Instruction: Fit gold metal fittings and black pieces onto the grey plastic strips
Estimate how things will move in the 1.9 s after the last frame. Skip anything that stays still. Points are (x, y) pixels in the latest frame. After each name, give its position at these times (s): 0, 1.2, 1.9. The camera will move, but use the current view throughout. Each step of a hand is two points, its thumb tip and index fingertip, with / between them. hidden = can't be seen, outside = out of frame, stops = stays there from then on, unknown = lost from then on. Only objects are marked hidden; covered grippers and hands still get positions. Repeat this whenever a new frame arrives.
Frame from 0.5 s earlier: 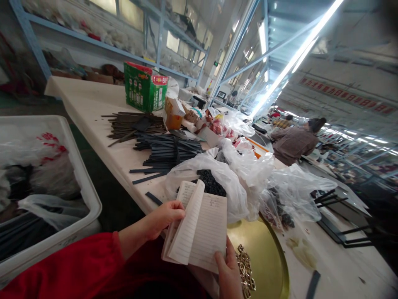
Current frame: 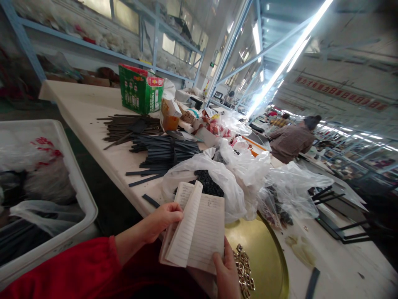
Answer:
left hand: (187, 217)/(181, 218) (181, 218)/(179, 221) (184, 216)/(188, 212)
right hand: (216, 251)/(222, 235) (213, 250)/(226, 235) (192, 248)/(193, 226)

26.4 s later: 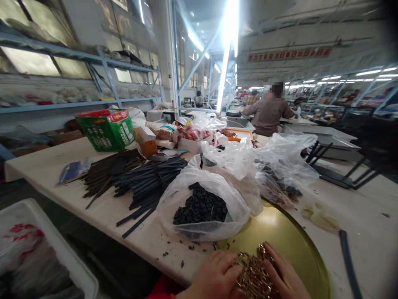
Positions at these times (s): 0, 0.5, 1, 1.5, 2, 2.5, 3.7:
white plastic bag of black pieces: (201, 206) (201, 206) (202, 202) (205, 195) (198, 196) stops
pile of gold metal fittings: (254, 274) (243, 260) (231, 252) stops
grey plastic strip: (139, 222) (139, 222) (139, 222) (139, 222) (139, 222) (142, 219) (145, 273)
left hand: (241, 291)/(240, 268) (236, 263)/(235, 246) (181, 224)/(180, 219) (197, 202)/(199, 200) (198, 215)/(195, 203) (144, 209)/(141, 210) (136, 274)/(145, 263)
right hand: (265, 261)/(262, 245) (241, 243)/(242, 224) unknown

